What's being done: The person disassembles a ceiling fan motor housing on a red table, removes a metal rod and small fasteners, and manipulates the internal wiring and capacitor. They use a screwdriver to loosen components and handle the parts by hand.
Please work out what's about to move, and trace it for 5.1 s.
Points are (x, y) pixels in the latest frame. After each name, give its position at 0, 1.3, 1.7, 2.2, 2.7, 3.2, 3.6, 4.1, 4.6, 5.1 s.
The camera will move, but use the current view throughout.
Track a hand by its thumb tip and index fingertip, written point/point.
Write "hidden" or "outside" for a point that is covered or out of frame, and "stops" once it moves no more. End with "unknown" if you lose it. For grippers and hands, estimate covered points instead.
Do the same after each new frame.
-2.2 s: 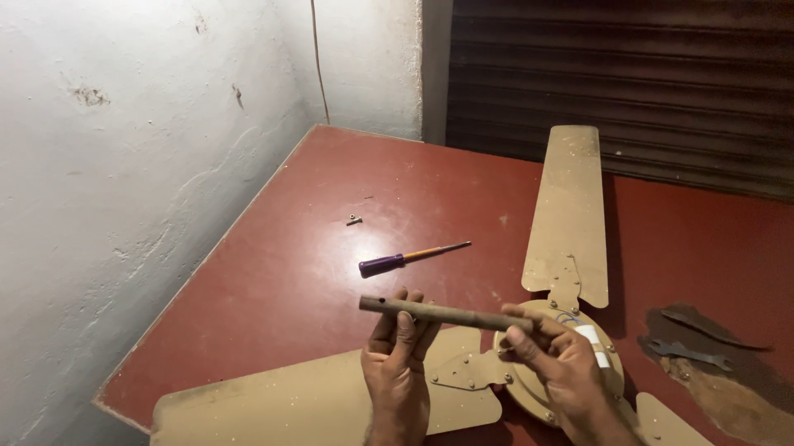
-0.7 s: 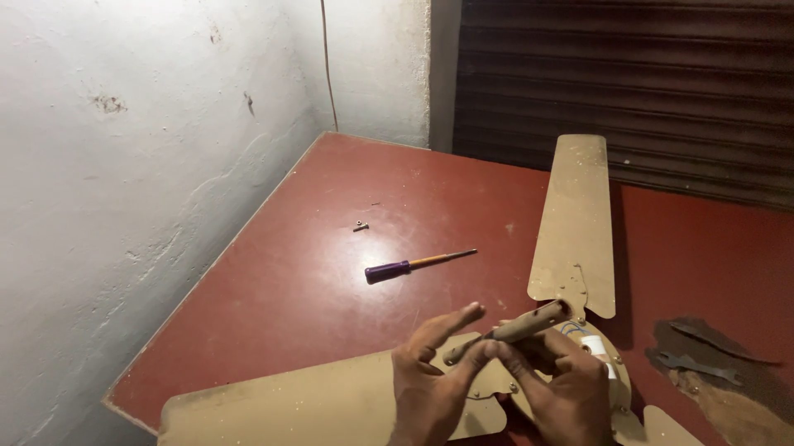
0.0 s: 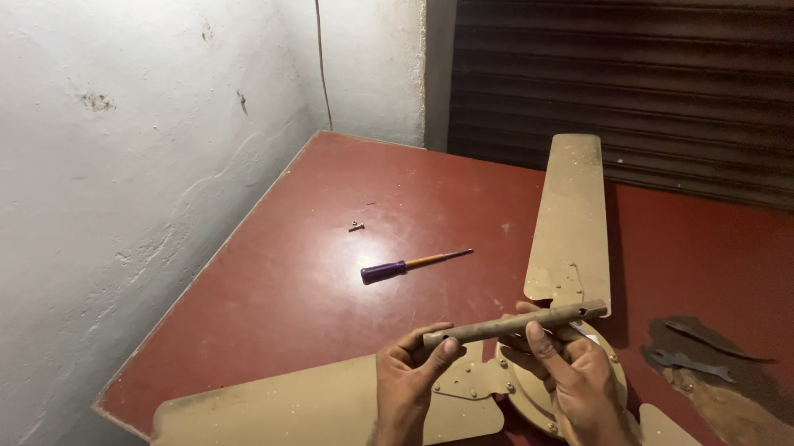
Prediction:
metal downrod pipe: (515, 325) (496, 328) (490, 331) (434, 299) (378, 232) (360, 209) stops
left hand: (453, 343)/(451, 328) (426, 338)/(424, 312) (420, 341)/(419, 316) (378, 312)/(374, 291) (329, 239)/(317, 230) (314, 215)/(310, 209) (310, 219)/(308, 213) stops
right hand: (539, 325)/(518, 315) (553, 332)/(528, 321) (538, 338)/(519, 325) (495, 297)/(494, 284) (431, 229)/(435, 225) (410, 208)/(413, 204) stops

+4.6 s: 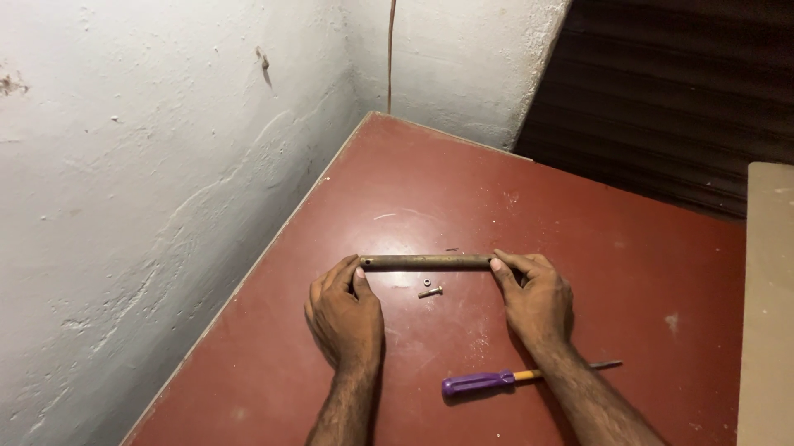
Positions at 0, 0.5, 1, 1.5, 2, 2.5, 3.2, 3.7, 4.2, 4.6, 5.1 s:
left hand: (361, 273)/(361, 261) (358, 274)/(355, 263) (392, 267)/(357, 243) (482, 331)/(435, 282) outside/(558, 389) outside outside outside outside outside outside
right hand: (494, 266)/(498, 256) (498, 271)/(505, 253) (507, 289)/(520, 260) (581, 340)/(598, 293) outside outside outside outside outside outside outside

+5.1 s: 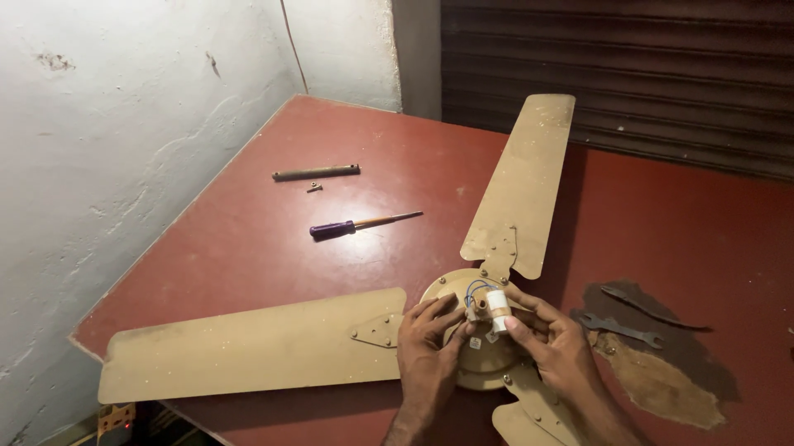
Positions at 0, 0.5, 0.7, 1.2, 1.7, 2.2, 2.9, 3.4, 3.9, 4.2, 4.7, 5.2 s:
white cylindrical capacitor: (499, 311) (498, 308) (498, 309) (498, 311) (502, 317) (501, 320) (504, 316) (505, 320) stops
left hand: (472, 327)/(465, 310) (476, 330)/(467, 312) (473, 329)/(465, 314) (473, 332)/(466, 312) (483, 344)/(470, 319) (481, 345)/(467, 324) (483, 343)/(469, 320) (482, 346)/(466, 327) stops
right hand: (509, 320)/(510, 290) (513, 313)/(505, 291) (509, 317)/(505, 293) (500, 336)/(503, 293) (511, 322)/(508, 298) (502, 311)/(495, 309) (506, 312)/(503, 312) (512, 315)/(505, 314) (513, 317)/(508, 318) (516, 319)/(508, 322) (511, 320)/(506, 324) (512, 350)/(511, 307)

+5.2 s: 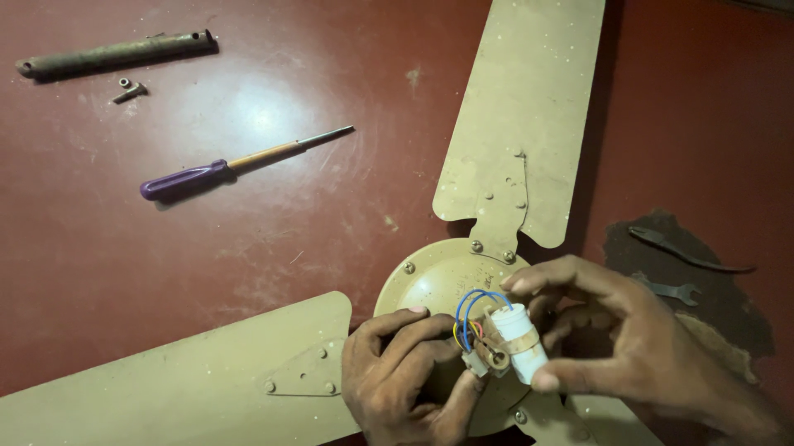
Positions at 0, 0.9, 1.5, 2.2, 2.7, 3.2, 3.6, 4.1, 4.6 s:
white cylindrical capacitor: (521, 343) (526, 357) (525, 358) (525, 364) (526, 356) (532, 354) stops
right hand: (533, 379)/(516, 292) (542, 399)/(510, 322) (545, 371)/(508, 315) (543, 338)/(521, 326) (515, 388)/(529, 317) (530, 381)/(530, 319) (543, 382)/(530, 331) (543, 379)/(541, 323) (543, 374)/(535, 329)

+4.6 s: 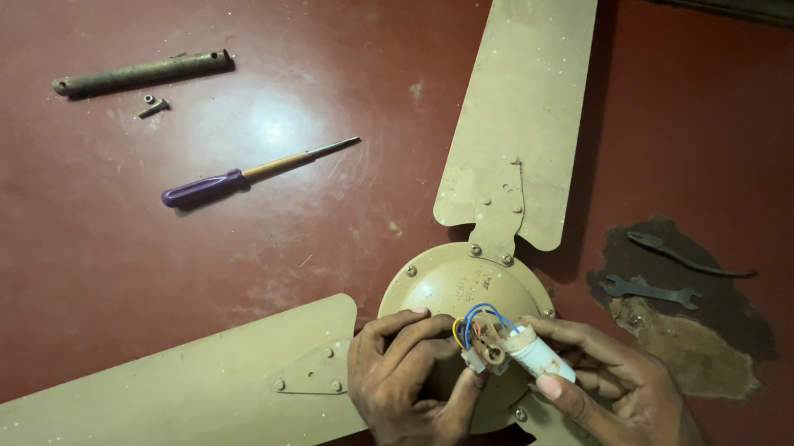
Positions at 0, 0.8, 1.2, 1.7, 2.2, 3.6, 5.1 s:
left hand: (481, 366)/(458, 349) (483, 363)/(458, 341) (492, 372)/(456, 328) (467, 319)/(459, 312) (475, 313)/(460, 305) (484, 308)/(468, 310) (480, 323)/(471, 316)
right hand: (546, 375)/(539, 331) (545, 376)/(539, 332) (542, 380)/(537, 329) (535, 375)/(538, 330) (534, 377)/(540, 336) (527, 335)/(512, 294) (538, 366)/(543, 329)

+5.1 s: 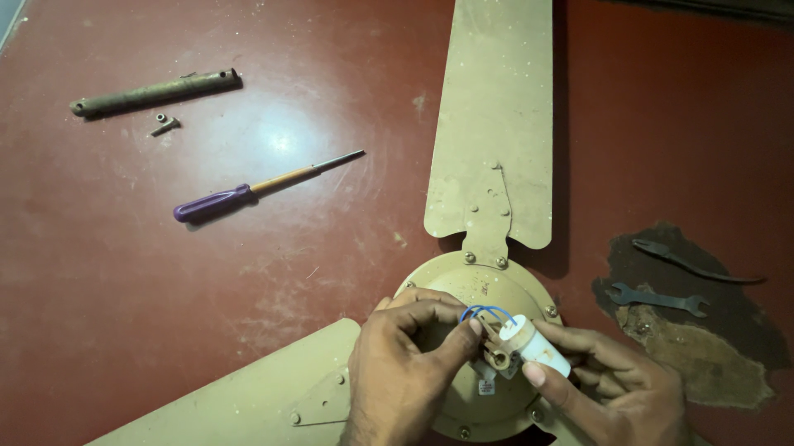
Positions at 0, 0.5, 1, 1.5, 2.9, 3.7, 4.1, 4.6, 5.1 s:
white cylindrical capacitor: (535, 347) (534, 345) (534, 348) (540, 352) (556, 293) (473, 258) (453, 270) (446, 270) (443, 263)
left hand: (475, 332)/(466, 324) (479, 329)/(475, 323) (482, 338)/(476, 309) (477, 328)/(477, 313) (453, 315)/(457, 290) (434, 299)/(434, 265) (432, 298)/(423, 259) (433, 294)/(432, 262) (431, 290)/(419, 259)
right hand: (537, 371)/(541, 333) (537, 371)/(538, 331) (540, 371)/(536, 331) (545, 377)/(545, 343) (565, 307)/(558, 277) (500, 254)/(481, 231) (471, 261)/(467, 244) (466, 264)/(468, 251) (494, 280)/(491, 254)

